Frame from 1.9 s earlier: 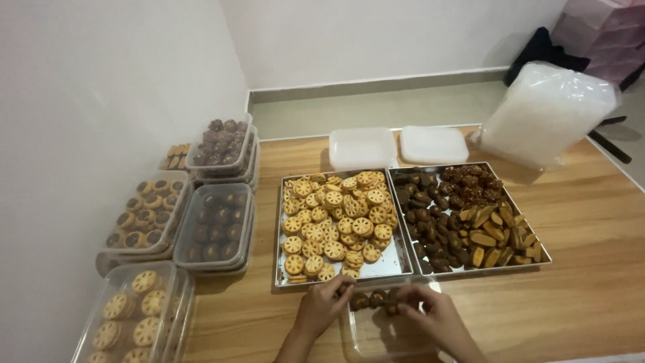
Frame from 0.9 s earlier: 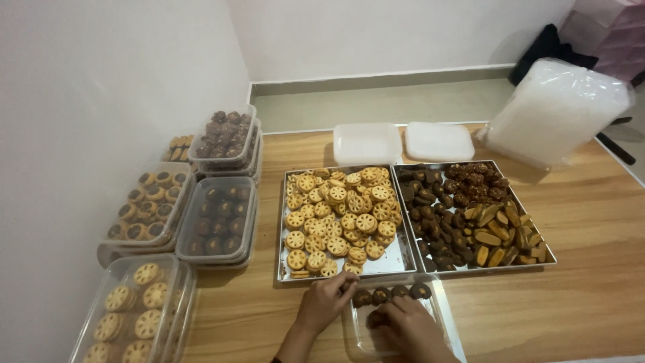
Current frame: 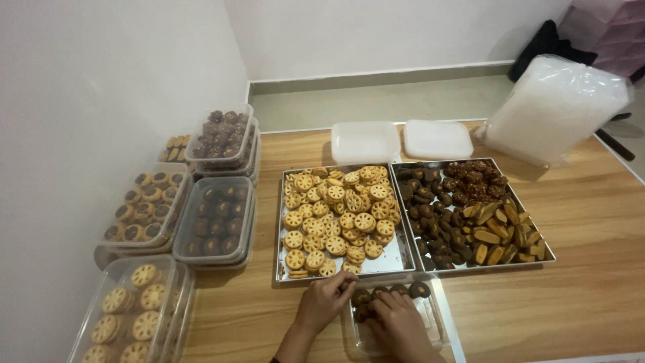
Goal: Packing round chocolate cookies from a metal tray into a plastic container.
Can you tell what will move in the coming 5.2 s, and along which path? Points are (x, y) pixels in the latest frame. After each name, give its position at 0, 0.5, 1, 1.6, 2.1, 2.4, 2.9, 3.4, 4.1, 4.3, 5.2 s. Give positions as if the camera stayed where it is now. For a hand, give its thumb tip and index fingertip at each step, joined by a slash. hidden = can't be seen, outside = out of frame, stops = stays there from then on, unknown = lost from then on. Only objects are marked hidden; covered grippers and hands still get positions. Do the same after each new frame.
round chocolate cookie with nut topping: hidden hidden hidden hidden (465, 239) (474, 245) (390, 315) (387, 316) (384, 311) stops
right hand: (370, 322)/(373, 308) (369, 320)/(373, 309) (430, 294)/(429, 280) (472, 257)/(472, 247) (455, 250)/(456, 228) (455, 252)/(462, 235) (383, 326)/(394, 304) (387, 336)/(387, 317) (391, 323)/(393, 312) (389, 322)/(393, 311) (414, 312)/(414, 302)

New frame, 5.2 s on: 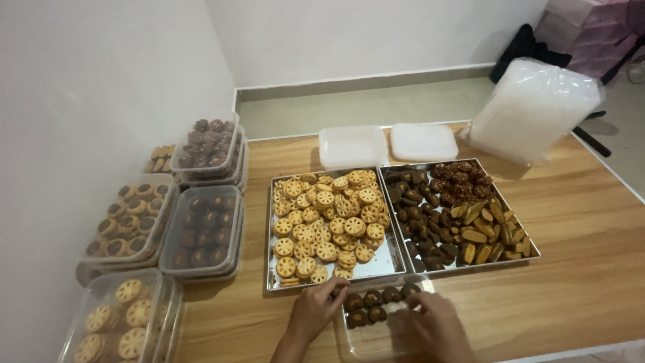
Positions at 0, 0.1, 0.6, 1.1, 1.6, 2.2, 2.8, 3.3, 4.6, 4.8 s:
round chocolate cookie with nut topping: hidden hidden (447, 222) (432, 229) (429, 228) (430, 229) (435, 228) (436, 227) (451, 227) (450, 227)
right hand: (406, 314)/(406, 304) (430, 298)/(428, 289) (436, 234)/(438, 225) (420, 235)/(427, 222) (416, 238)/(422, 221) (417, 237)/(421, 221) (420, 236)/(424, 220) (421, 234)/(425, 221) (434, 228)/(442, 215) (435, 229)/(443, 215)

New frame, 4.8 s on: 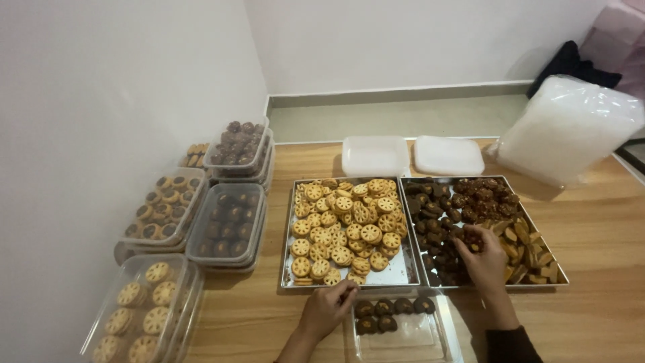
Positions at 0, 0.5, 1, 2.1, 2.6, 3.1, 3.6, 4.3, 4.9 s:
round chocolate cookie with nut topping: (472, 242) (472, 243) (473, 242) (465, 253) (412, 321) stops
right hand: (456, 243)/(464, 230) (455, 241)/(465, 230) (457, 240)/(466, 229) (446, 257)/(449, 243) (409, 335)/(407, 318) (409, 335)/(404, 311) (411, 337)/(411, 317) (411, 332)/(409, 311) (410, 331)/(407, 311)

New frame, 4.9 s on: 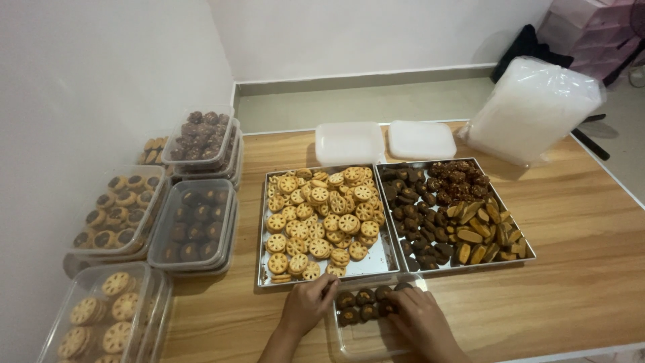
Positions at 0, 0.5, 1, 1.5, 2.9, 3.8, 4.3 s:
round chocolate cookie with nut topping: hidden hidden hidden hidden hidden (418, 224) (411, 293)
right hand: (390, 316)/(387, 297) (370, 319)/(372, 302) (373, 317)/(372, 301) (383, 319)/(382, 297) (424, 238)/(425, 223) (401, 234)/(417, 212) (410, 308)/(418, 263)

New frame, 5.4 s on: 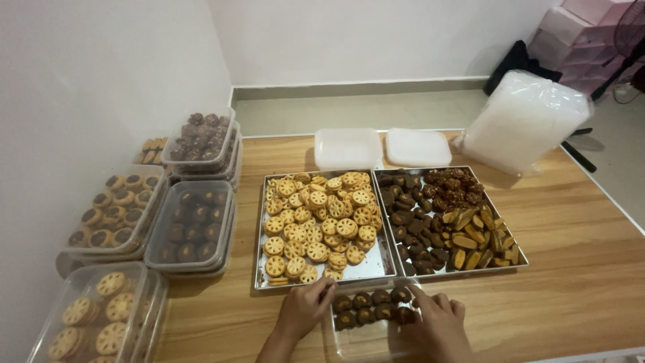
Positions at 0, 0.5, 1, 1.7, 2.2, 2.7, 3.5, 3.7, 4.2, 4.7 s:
left hand: (334, 288)/(334, 287) (334, 288)/(334, 289) (334, 288)/(334, 289) (334, 288)/(334, 289) (334, 289)/(334, 289) (334, 290)/(333, 290) (339, 297)/(336, 302) stops
right hand: (410, 322)/(398, 285) (416, 320)/(405, 287) (419, 317)/(406, 285) (415, 318)/(401, 286) (419, 322)/(403, 286) (414, 317)/(417, 293) (427, 338)/(424, 324) (428, 340)/(424, 329) stops

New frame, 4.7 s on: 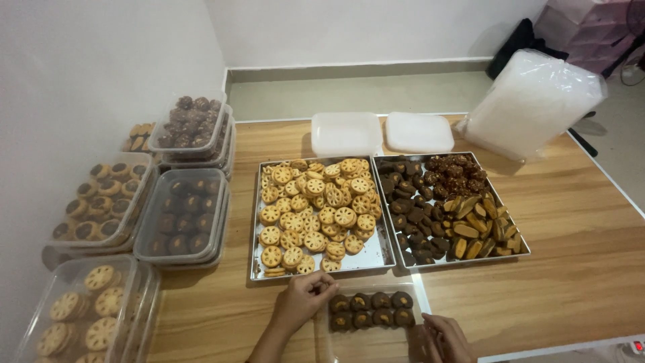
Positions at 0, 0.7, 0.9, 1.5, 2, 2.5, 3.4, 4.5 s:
round chocolate cookie with nut topping: hidden hidden hidden hidden hidden (415, 215) (423, 210) (354, 321)
right hand: (425, 330)/(420, 320) (431, 332)/(424, 317) (430, 331)/(424, 317) (430, 322)/(432, 307) (445, 260)/(451, 243) (416, 228)/(418, 201) (428, 205)/(421, 203) (359, 331)/(349, 323)

